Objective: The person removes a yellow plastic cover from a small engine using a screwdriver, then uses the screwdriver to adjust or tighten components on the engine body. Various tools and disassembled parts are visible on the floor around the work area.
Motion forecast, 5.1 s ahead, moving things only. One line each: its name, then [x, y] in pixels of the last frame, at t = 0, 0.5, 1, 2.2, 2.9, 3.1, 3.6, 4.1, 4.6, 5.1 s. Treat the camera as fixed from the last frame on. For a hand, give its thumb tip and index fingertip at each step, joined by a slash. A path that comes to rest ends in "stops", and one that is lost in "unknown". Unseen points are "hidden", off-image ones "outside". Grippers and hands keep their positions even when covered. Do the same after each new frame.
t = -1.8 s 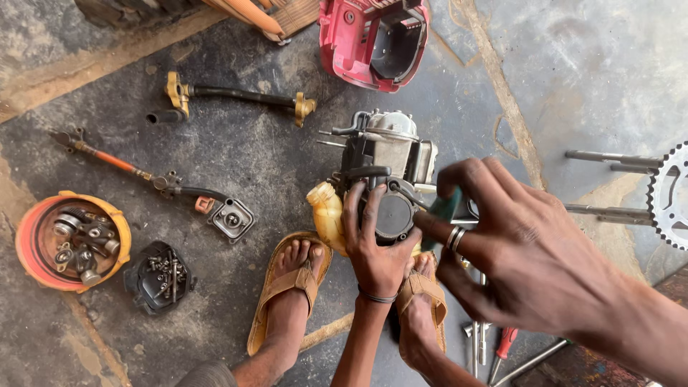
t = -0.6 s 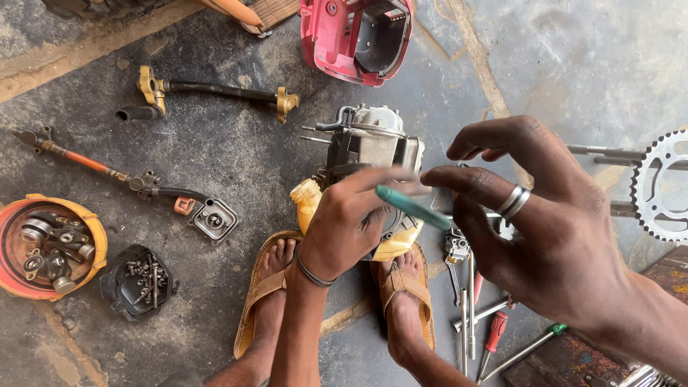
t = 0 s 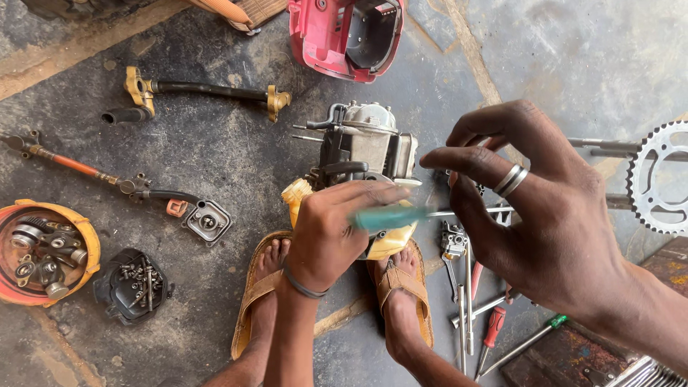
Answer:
teal T-handle screwdriver: [389, 217] [398, 207] [397, 207] [410, 244] [390, 245] [382, 251] [375, 248] hidden hidden hidden
black round recoil starter cover: [361, 183] [361, 183] [361, 183] [361, 183] [361, 183] [361, 183] [361, 183] [361, 183] [354, 216] [370, 213]
yellow plastic tank cover: [300, 204] [300, 204] [300, 204] [300, 204] [300, 204] [300, 204] [300, 204] [300, 204] [264, 223] [296, 209]
small metal engine: [363, 155] [363, 155] [363, 155] [363, 155] [363, 155] [363, 155] [363, 155] [363, 155] [361, 156] [395, 162]
left hand: [384, 209]/[406, 186] [387, 195]/[401, 186] [386, 203]/[386, 188] [402, 234]/[369, 176] [398, 247]/[332, 188] [394, 251]/[336, 189] [392, 238]/[322, 189] [346, 234]/[325, 185] [374, 233]/[326, 186] [366, 236]/[345, 182]
right hand: [455, 190]/[430, 157] [439, 183]/[420, 139] [412, 216]/[408, 136] [441, 248]/[405, 216] [409, 266]/[387, 230] [394, 274]/[374, 236] [388, 274]/[370, 228] [383, 288]/[378, 267] [367, 284]/[364, 271] [362, 279]/[348, 275]

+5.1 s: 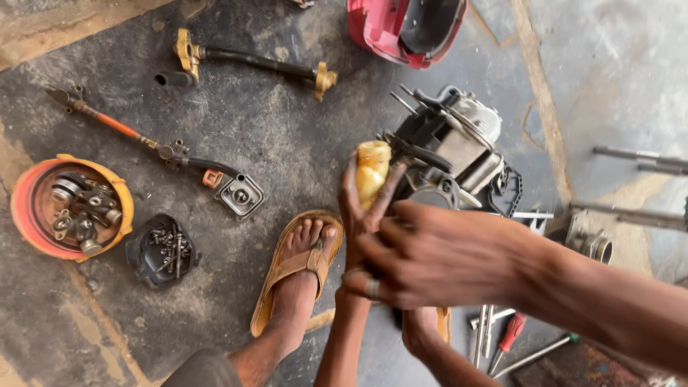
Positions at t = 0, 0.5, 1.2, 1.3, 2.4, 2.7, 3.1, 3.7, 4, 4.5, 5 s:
teal T-handle screwdriver: hidden [478, 221] [482, 195] [477, 208] [489, 199] [477, 201] [468, 204] [462, 209] [501, 230] [435, 223] [423, 221]
black round recoil starter cover: [430, 195] [448, 182] [443, 168] [443, 169] [446, 162] stops
yellow plastic tank cover: [371, 180] [384, 164] [379, 163] [378, 161] [384, 153] stops
small metal engine: [451, 145] [456, 124] [446, 119] stops
left hand: [410, 219]/[395, 160] [449, 221]/[411, 150] [445, 209]/[403, 142] [448, 207]/[402, 141] [452, 206]/[477, 178] [449, 193]/[457, 179] [451, 187]/[472, 179] [467, 194]/[456, 183] [449, 199]/[489, 186] [449, 196]/[427, 188] [439, 204]/[445, 187]
right hand: [404, 262]/[393, 257] [459, 272]/[449, 210] [509, 235]/[443, 183] [508, 244]/[451, 194] [504, 223]/[477, 210] [605, 194]/[596, 186] [559, 201]/[578, 171] [526, 216]/[540, 183] [523, 217]/[535, 184] [501, 222]/[510, 186] [492, 225]/[496, 191]

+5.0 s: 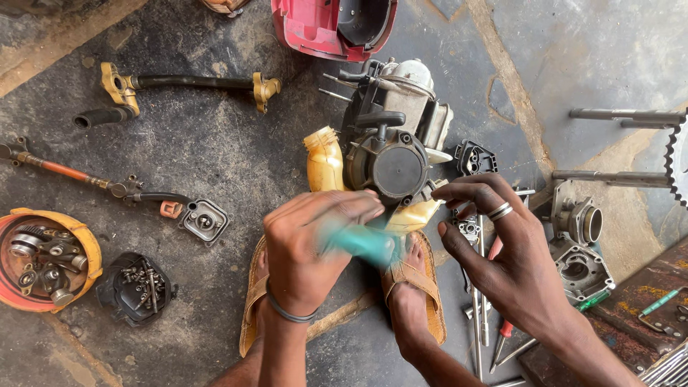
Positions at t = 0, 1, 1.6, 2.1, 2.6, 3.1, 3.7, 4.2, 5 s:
teal T-handle screwdriver: [360, 242] [366, 231] [373, 235] [426, 226] [421, 219] [483, 241] [456, 281] [457, 277] [451, 276]
black round recoil starter cover: [396, 168] [396, 168] [396, 168] [396, 168] [396, 168] [396, 168] [400, 174] [405, 174] [226, 157]
left hand: [376, 221]/[377, 204] [377, 210]/[383, 197] [379, 215]/[385, 197] [389, 208]/[375, 181] [369, 196]/[365, 184] [381, 200]/[359, 171] [425, 201]/[371, 142] [428, 208]/[380, 142] [271, 170]/[198, 144]
right hand: [441, 232]/[440, 196] [424, 238]/[420, 212] [420, 234]/[416, 206] [394, 232]/[390, 202] [391, 224]/[390, 204] [476, 273]/[471, 260] [451, 295]/[457, 298] [449, 299]/[453, 300] [441, 303]/[442, 297]

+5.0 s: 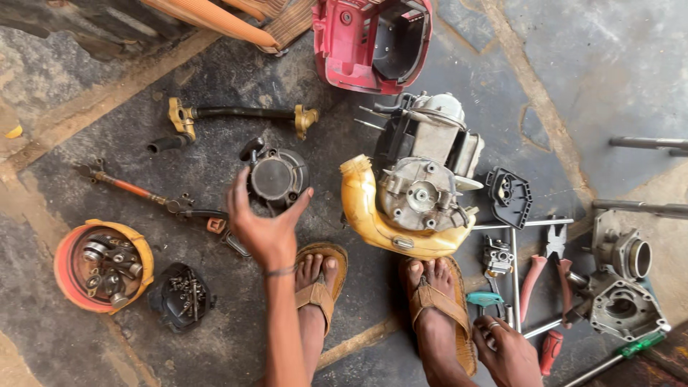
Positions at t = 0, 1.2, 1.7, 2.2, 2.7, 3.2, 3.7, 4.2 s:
teal T-handle screwdriver: [484, 304] hidden hidden hidden hidden [509, 328] stops
black round recoil starter cover: [273, 178] [267, 149] stops
yellow plastic tank cover: [383, 231] [383, 231] [393, 238] [403, 242] [426, 289] [592, 188] [578, 144] [590, 143]
small metal engine: [428, 161] [428, 161] [428, 161] [428, 161] [428, 161] [428, 161] [428, 161] [443, 166]
left hand: [311, 191]/[251, 167] [342, 92]/[328, 77] [298, 247]/[338, 164] [372, 236]/[341, 146] [395, 264]/[352, 181] [413, 271]/[403, 236] [386, 269]/[393, 186] [447, 234]/[477, 169]
right hand: [474, 333]/[476, 327] [472, 297]/[475, 277] [432, 271]/[467, 203] [433, 266]/[464, 209] [458, 324]/[488, 251] [588, 228]/[664, 210] [558, 185]/[624, 165] [573, 224]/[610, 209]

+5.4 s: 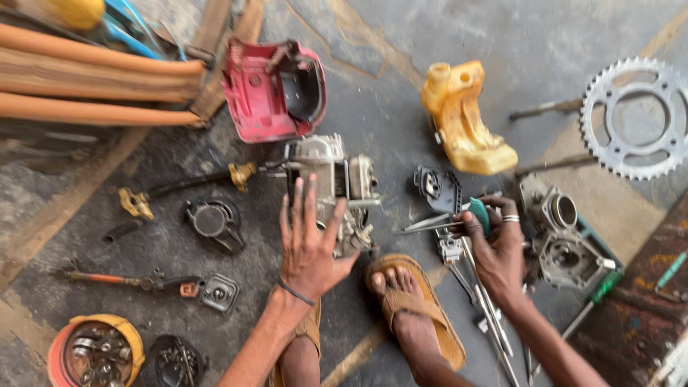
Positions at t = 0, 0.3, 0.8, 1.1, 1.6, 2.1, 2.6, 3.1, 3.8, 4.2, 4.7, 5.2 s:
teal T-handle screwdriver: [469, 220] [424, 205] [419, 207] [417, 201] [418, 201] [414, 199] [416, 202] [378, 199] [404, 201] [408, 201] [411, 204] [414, 205]
small metal engine: [329, 193] [324, 195] [321, 197] [321, 196] [322, 196] [323, 196] [323, 198] [302, 195] [312, 197] [314, 194] stops
left hand: [359, 250]/[345, 198] [358, 251]/[342, 195] [358, 251]/[341, 197] [358, 251]/[342, 197] [358, 251]/[342, 197] [360, 248]/[342, 197] [356, 245]/[341, 199] [311, 244]/[293, 192] [336, 247]/[325, 198] stops
right hand: [467, 218]/[476, 207] [430, 198]/[438, 193] [426, 198]/[434, 193] [425, 191]/[432, 185] [425, 194]/[433, 188] [418, 187]/[431, 169] [423, 186]/[431, 196] [372, 193]/[388, 193] [416, 213]/[420, 186] [412, 210]/[421, 185] [409, 222]/[428, 216] [426, 219]/[415, 198]

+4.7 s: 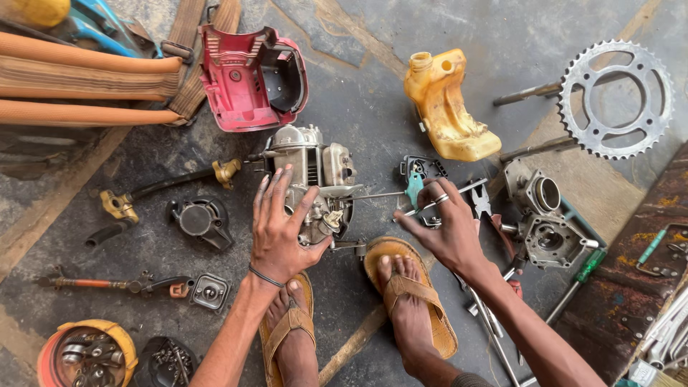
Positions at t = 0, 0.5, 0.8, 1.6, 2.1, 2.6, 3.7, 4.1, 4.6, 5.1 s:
teal T-handle screwdriver: [404, 192] [407, 194] [410, 195] [408, 183] [409, 186] [409, 188] [406, 182] stops
right hand: [403, 212]/[422, 205] [420, 207]/[409, 187] [420, 205]/[418, 183] [427, 200]/[421, 181] [426, 200]/[425, 178] [428, 200]/[430, 176] [402, 191]/[402, 180] [388, 185]/[394, 188] [388, 185]/[390, 185] [383, 185]/[386, 181]

